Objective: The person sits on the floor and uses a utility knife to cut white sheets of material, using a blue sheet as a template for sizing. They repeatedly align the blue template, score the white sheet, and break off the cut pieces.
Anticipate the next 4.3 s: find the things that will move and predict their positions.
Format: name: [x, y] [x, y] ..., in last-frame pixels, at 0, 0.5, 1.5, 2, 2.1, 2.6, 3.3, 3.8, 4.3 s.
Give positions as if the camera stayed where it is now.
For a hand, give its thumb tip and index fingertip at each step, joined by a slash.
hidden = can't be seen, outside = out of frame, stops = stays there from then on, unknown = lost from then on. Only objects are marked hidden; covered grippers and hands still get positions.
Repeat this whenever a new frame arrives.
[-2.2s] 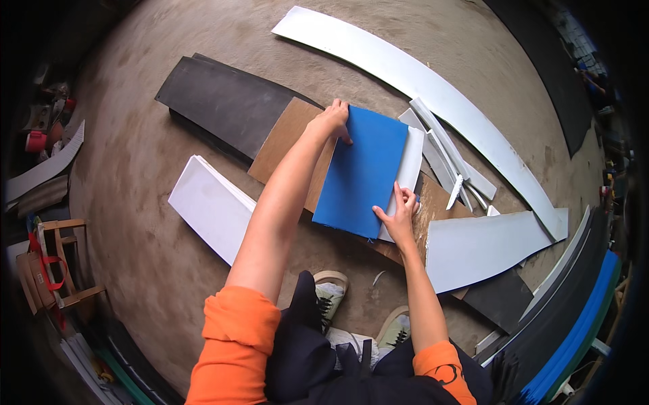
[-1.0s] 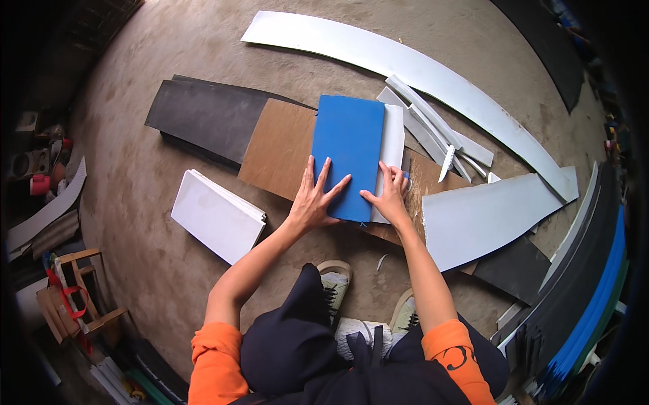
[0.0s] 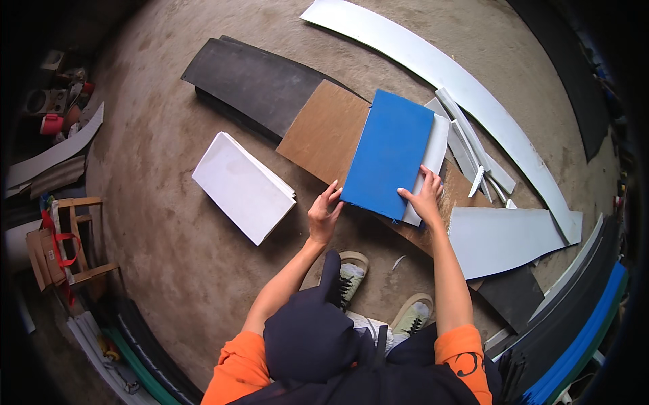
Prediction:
blue utility knife: hidden hidden hidden hidden hidden hidden hidden [435, 192] [449, 200]
left hand: [342, 202]/[334, 180] [355, 182]/[352, 163] [376, 128]/[362, 102] [385, 122]/[394, 87] [380, 121]/[397, 93] [380, 154]/[395, 126] [378, 212]/[392, 176] [383, 200]/[394, 167] [385, 194]/[400, 139]
right hand: [399, 192]/[424, 166] [400, 192]/[425, 166] [397, 193]/[422, 166] [397, 193]/[422, 167] [394, 192]/[418, 165] [394, 194]/[419, 168] [430, 197]/[443, 185] [428, 205]/[439, 196] [449, 193]/[438, 204]

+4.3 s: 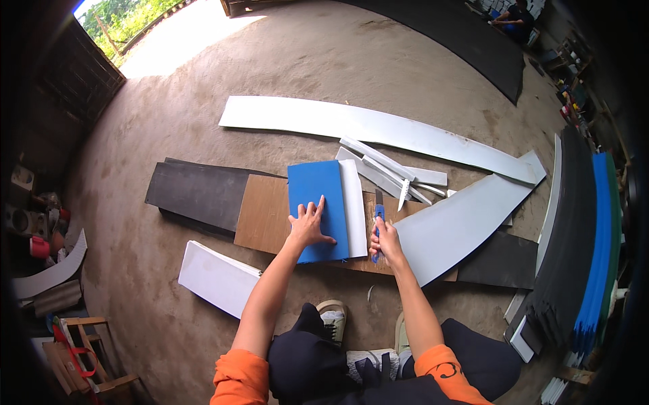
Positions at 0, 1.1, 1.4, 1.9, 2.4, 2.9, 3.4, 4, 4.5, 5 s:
blue utility knife: [378, 223] [355, 230] [355, 271] [348, 191] [353, 277] [350, 185] [353, 244] [364, 241] [348, 186] [354, 276]
right hand: [378, 217]/[374, 230] [353, 225]/[356, 221] [355, 273]/[361, 272] [344, 175]/[348, 173] [352, 283]/[357, 282] [346, 171]/[351, 172] [350, 230]/[353, 228] [357, 235]/[360, 239] [343, 174]/[347, 173] [352, 264]/[356, 262]

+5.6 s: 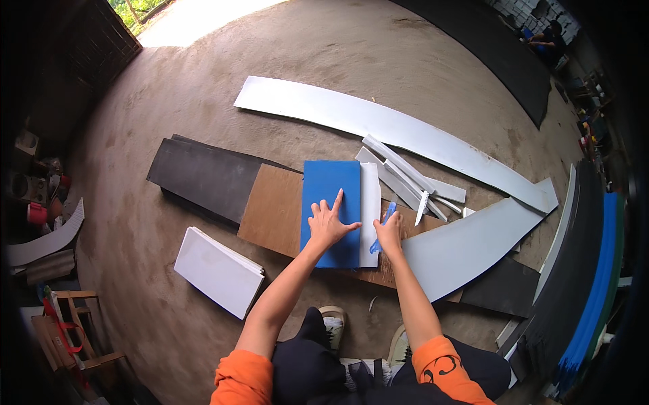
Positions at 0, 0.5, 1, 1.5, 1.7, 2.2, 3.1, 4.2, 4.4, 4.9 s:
blue template sheet: [332, 213] [317, 208] [286, 223] stops
small white rectangular sheet: [370, 213] [368, 224] [493, 334] [427, 356] [417, 347] [412, 333] [410, 338] [416, 362] stops
blue utility knife: [384, 226] [394, 215] [505, 230] [488, 266] [489, 263] [431, 256] [416, 256] [421, 255] [420, 260] [413, 257]
left hand: [359, 231]/[340, 191] [338, 231]/[319, 194] [426, 174]/[407, 110] [397, 234]/[406, 218] [394, 232]/[404, 216] [399, 223]/[396, 212] [394, 233]/[391, 224] [399, 251]/[401, 243] [401, 249]/[403, 238] [403, 256]/[402, 246]
right hand: [375, 220]/[388, 217] [381, 214]/[394, 207] [490, 226]/[502, 217] [490, 260]/[485, 254] [488, 263]/[479, 262] [428, 269]/[432, 264] [416, 264]/[418, 268] [416, 266]/[427, 263] [417, 273]/[427, 270] [412, 269]/[418, 266]

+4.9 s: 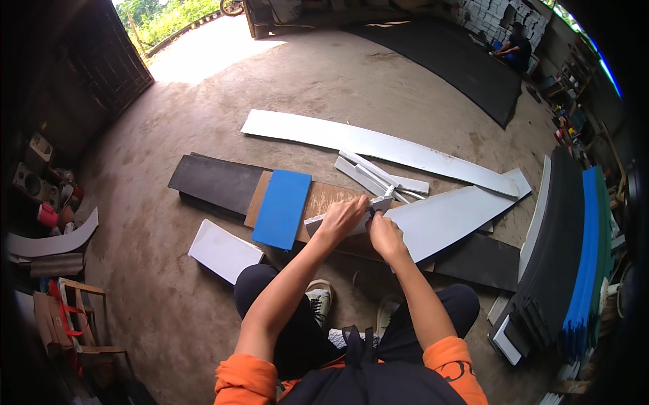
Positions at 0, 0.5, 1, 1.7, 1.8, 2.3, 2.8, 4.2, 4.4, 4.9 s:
small white rectangular sheet: [350, 219] [349, 219] [351, 216] [347, 215] [350, 212] [338, 195] [344, 188] [226, 253] [224, 257] [224, 251]
blue utility knife: [372, 213] [373, 215] [373, 221] [368, 231] [369, 244] [363, 259] [422, 176] [345, 234] stops
narrow white offcut strip: hidden hidden hidden hidden hidden hidden [353, 157] [387, 171] stops
left hand: [362, 209]/[360, 202] [371, 199]/[364, 194] [372, 206]/[368, 197] [369, 209]/[363, 203] [370, 209]/[365, 203] [357, 194]/[350, 186] [320, 152]/[316, 146] [240, 288]/[234, 283] [237, 289]/[232, 287] [250, 279]/[237, 276]
right hand: [372, 221]/[379, 222] [374, 223]/[382, 225] [371, 225]/[376, 225] [365, 240]/[370, 239] [365, 250]/[369, 249] [361, 261]/[367, 261] [408, 179]/[414, 174] [274, 254]/[273, 247] [269, 257]/[267, 252] [298, 233]/[293, 229]

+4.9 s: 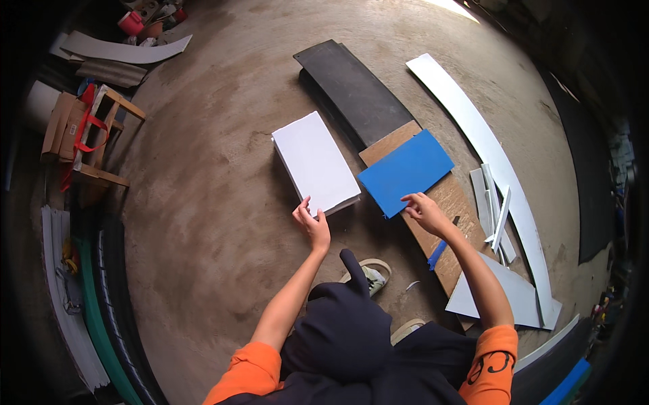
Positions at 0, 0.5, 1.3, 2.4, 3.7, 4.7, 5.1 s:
blue template sheet: [407, 173] [407, 173] [407, 173] [407, 173] [484, 185] [439, 226] [433, 223]
blue utility knife: [441, 246] [441, 246] [504, 306] [504, 257] [494, 264] stops
long wide white sheet: [504, 296] [504, 296] [504, 296] [476, 251] stops
left hand: [320, 212]/[310, 200] [382, 221]/[386, 210] [463, 248]/[465, 232] [403, 173]/[410, 154] [465, 201]/[463, 205] [405, 206]/[409, 196] [396, 205]/[402, 190]
right hand: [408, 210]/[405, 201] [440, 250]/[451, 247] [503, 305]/[501, 301] [494, 263]/[498, 263] [494, 249]/[484, 236] [466, 251]/[481, 245] [460, 247]/[478, 238]

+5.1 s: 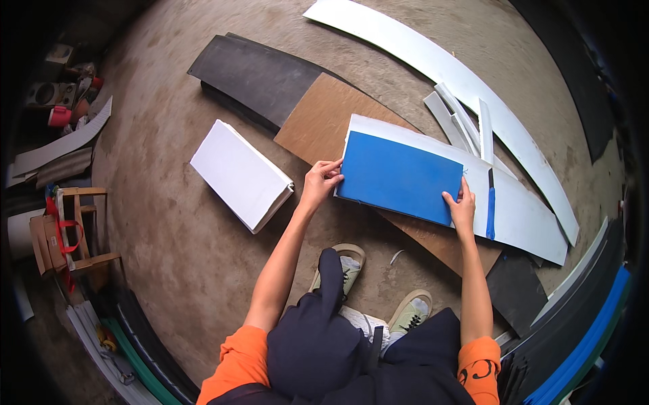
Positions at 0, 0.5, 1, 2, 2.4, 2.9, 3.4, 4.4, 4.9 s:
long wide white sheet: [467, 187] [467, 187] [467, 187] [467, 187] [467, 187] [467, 187] [467, 187] [478, 198] [482, 196]
left hand: [342, 177]/[342, 158] [340, 179]/[339, 165] [339, 180]/[344, 155] [335, 205]/[346, 175] [337, 201]/[345, 172] [352, 158]/[326, 120] [385, 195]/[379, 157] [424, 218]/[442, 179] [425, 220]/[441, 178]
right hand: [444, 194]/[463, 176] [442, 196]/[461, 177] [441, 198]/[459, 180] [437, 203]/[454, 179] [438, 200]/[454, 176] [440, 200]/[456, 176] [440, 199]/[457, 176] [480, 209]/[494, 202] [485, 199]/[471, 211]

